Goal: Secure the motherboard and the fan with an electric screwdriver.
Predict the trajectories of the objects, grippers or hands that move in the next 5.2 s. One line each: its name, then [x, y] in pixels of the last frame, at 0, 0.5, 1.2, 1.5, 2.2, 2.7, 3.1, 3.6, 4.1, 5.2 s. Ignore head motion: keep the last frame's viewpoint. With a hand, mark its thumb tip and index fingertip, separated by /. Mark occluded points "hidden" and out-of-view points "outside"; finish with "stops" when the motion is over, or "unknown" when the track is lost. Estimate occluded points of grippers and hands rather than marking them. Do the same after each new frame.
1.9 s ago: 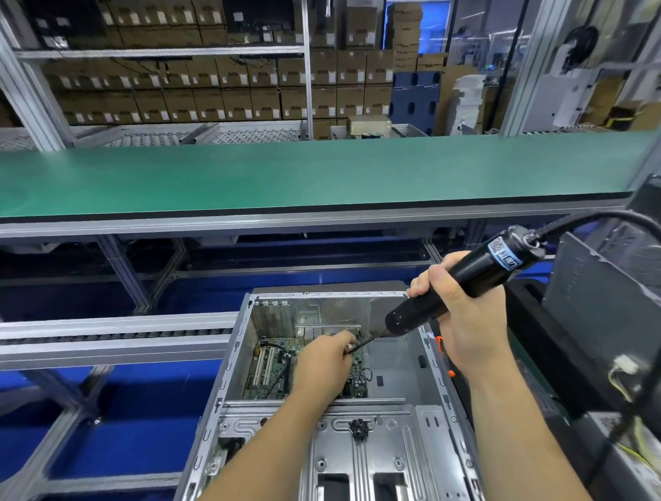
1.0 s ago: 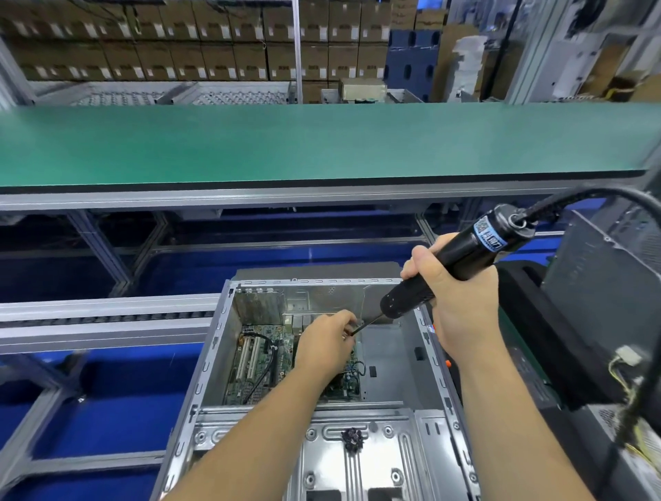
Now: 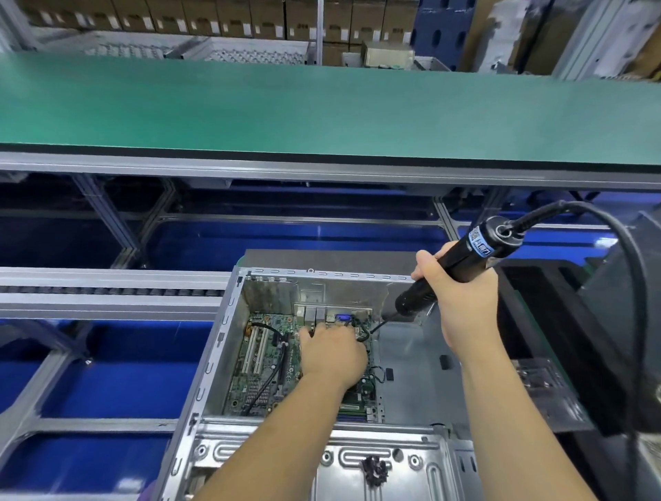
black electric screwdriver: [459, 265] [455, 266] [455, 267] [454, 267] [445, 265] [437, 268] [450, 262] [493, 258] [520, 252] [513, 252]
small screw: [366, 338] [365, 336] [365, 338] [366, 338] [369, 337] [382, 336] [382, 333] [382, 330] [382, 327] [375, 331]
left hand: [353, 341]/[347, 349] [353, 341]/[349, 349] [352, 340]/[351, 348] [353, 340]/[352, 340] [353, 339]/[352, 337] [353, 338]/[352, 337] [353, 338]/[352, 337] [380, 340]/[383, 328] [387, 331]/[386, 328] [381, 333]/[380, 333]
right hand: [423, 256]/[425, 272] [422, 257]/[421, 270] [425, 256]/[422, 272] [424, 256]/[424, 272] [410, 260]/[418, 275] [403, 263]/[416, 278] [412, 256]/[422, 271] [449, 246]/[455, 264] [471, 239]/[475, 249] [466, 240]/[475, 250]

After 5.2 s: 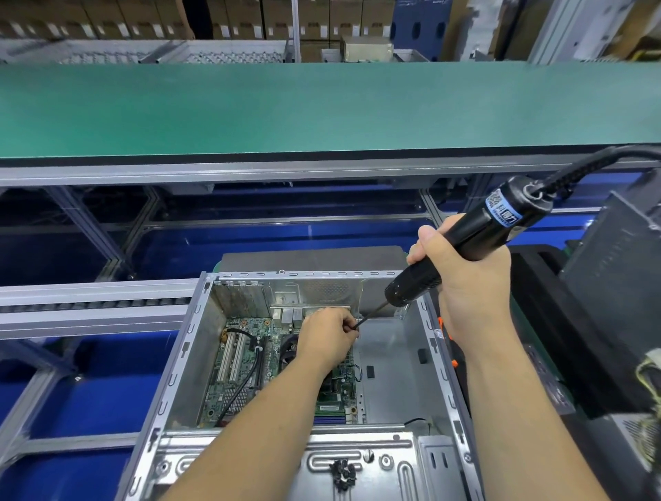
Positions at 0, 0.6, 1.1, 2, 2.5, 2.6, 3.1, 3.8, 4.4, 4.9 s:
black electric screwdriver: [468, 240] [461, 246] [446, 248] [448, 247] [450, 247] [450, 247] [429, 256] [430, 260] [430, 262] [409, 265]
left hand: [358, 330]/[358, 331] [358, 329]/[359, 331] [357, 332]/[357, 333] [353, 328]/[358, 326] [353, 331]/[356, 323] [354, 332]/[353, 321] [345, 343]/[330, 323] [345, 343]/[331, 318] stops
right hand: [421, 230]/[432, 240] [416, 243]/[427, 242] [397, 251]/[410, 255] [402, 241]/[412, 251] [403, 243]/[414, 251] [402, 243]/[413, 252] [387, 249]/[400, 260] [393, 252]/[402, 265] [395, 254]/[401, 267] [368, 267]/[379, 274]

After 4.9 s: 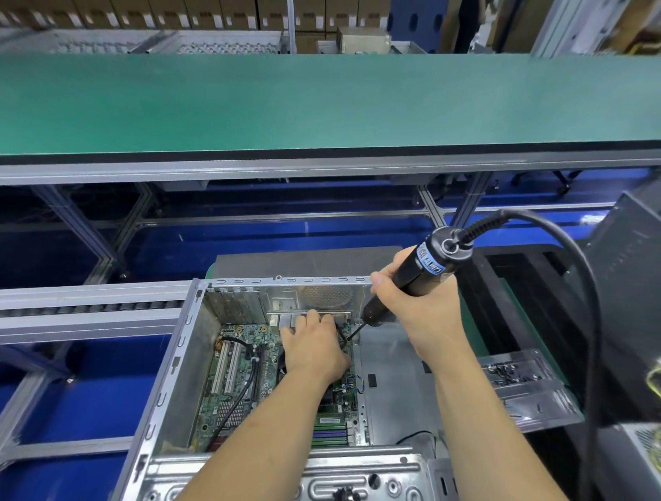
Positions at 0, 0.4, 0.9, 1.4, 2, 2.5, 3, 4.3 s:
black electric screwdriver: [417, 275] [398, 273] [390, 268] [383, 265] [388, 267] [397, 265] [400, 264] [375, 257]
right hand: [373, 277]/[384, 284] [356, 283]/[365, 282] [347, 284]/[357, 282] [342, 283]/[357, 285] [349, 280]/[355, 282] [348, 280]/[370, 282] [357, 269]/[369, 279] [338, 267]/[353, 280]

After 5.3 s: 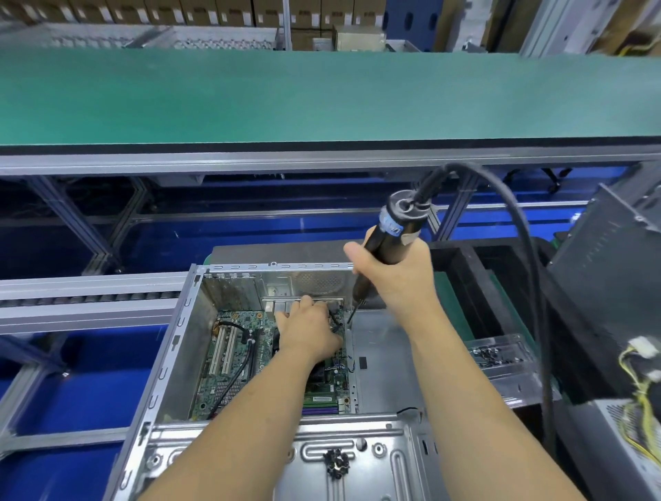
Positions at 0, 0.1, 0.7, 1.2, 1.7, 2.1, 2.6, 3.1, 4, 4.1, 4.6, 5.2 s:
black electric screwdriver: [389, 244] [420, 241] [500, 305] [489, 323] [533, 334] [524, 335] [535, 324] [473, 283] [476, 290] [475, 291] [478, 291] [452, 292]
small screw: hidden hidden hidden hidden hidden hidden [312, 332] [287, 327] [285, 327] [285, 327] [296, 340] [293, 336]
left hand: [338, 336]/[329, 315] [341, 332]/[331, 311] [351, 455]/[360, 445] [344, 453]/[353, 444] [354, 439]/[351, 440] [339, 462]/[350, 455] [304, 333]/[316, 334] [286, 336]/[283, 331] [281, 336]/[284, 320] [281, 336]/[284, 318] [281, 346]/[299, 332] [287, 345]/[297, 331]
right hand: [347, 247]/[364, 262] [378, 239]/[389, 261] [458, 290]/[447, 301] [446, 309]/[432, 316] [490, 303]/[474, 318] [481, 303]/[463, 322] [499, 285]/[472, 309] [452, 235]/[442, 246] [456, 239]/[440, 262] [459, 243]/[438, 262] [451, 255]/[436, 261] [395, 251]/[402, 259]

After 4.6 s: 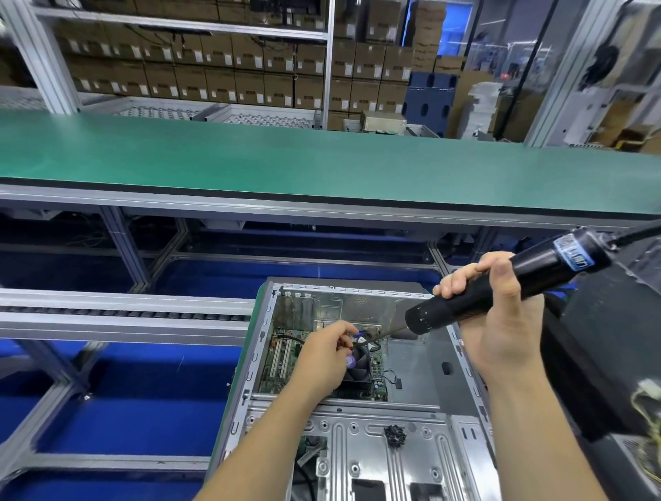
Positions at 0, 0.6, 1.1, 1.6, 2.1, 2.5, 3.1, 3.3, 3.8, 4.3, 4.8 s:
black electric screwdriver: [506, 281] [493, 275] [389, 248] [339, 255] [340, 255] [335, 260] [336, 263] [335, 263] [335, 264] [312, 260] [303, 257]
small screw: [353, 346] [350, 344] [325, 324] hidden hidden hidden hidden hidden hidden hidden hidden
left hand: [339, 351]/[357, 339] [344, 352]/[354, 339] [318, 323]/[326, 324] [300, 337]/[308, 334] [304, 334]/[314, 328] [297, 344]/[311, 329] [303, 344]/[309, 328] [303, 344]/[308, 328] [304, 342]/[305, 329] [293, 371]/[291, 371] [298, 362]/[297, 365]
right hand: [491, 255]/[478, 268] [463, 250]/[461, 261] [352, 243]/[356, 258] [304, 257]/[320, 268] [306, 258]/[322, 269] [304, 263]/[317, 273] [305, 262]/[318, 274] [305, 264]/[317, 275] [306, 265]/[317, 276] [285, 269]/[299, 273] [280, 263]/[292, 269]

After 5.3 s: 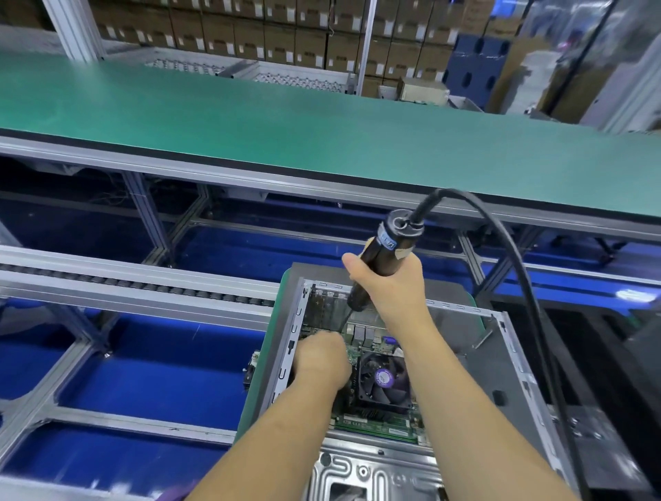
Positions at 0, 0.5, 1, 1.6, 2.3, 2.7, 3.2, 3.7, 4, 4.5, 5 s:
black electric screwdriver: [384, 256] [598, 356] [598, 372] [616, 390] [614, 391] [621, 395] [619, 399] stops
left hand: [330, 358]/[327, 359] [466, 460]/[460, 458] [455, 499]/[461, 486] [468, 496]/[468, 487] [463, 488]/[465, 492] [465, 492]/[463, 486] [464, 485]/[461, 477] [464, 480]/[459, 474] [464, 476]/[461, 476] [456, 465]/[457, 465] [458, 486]/[456, 475]
right hand: [342, 258]/[359, 271] [560, 325]/[556, 335] [551, 342]/[552, 354] [578, 360]/[561, 367] [583, 364]/[554, 367] [583, 366]/[569, 372] [583, 366]/[570, 375] [581, 366]/[568, 373] [585, 367]/[573, 371] [594, 372]/[585, 372] [591, 370]/[583, 368]

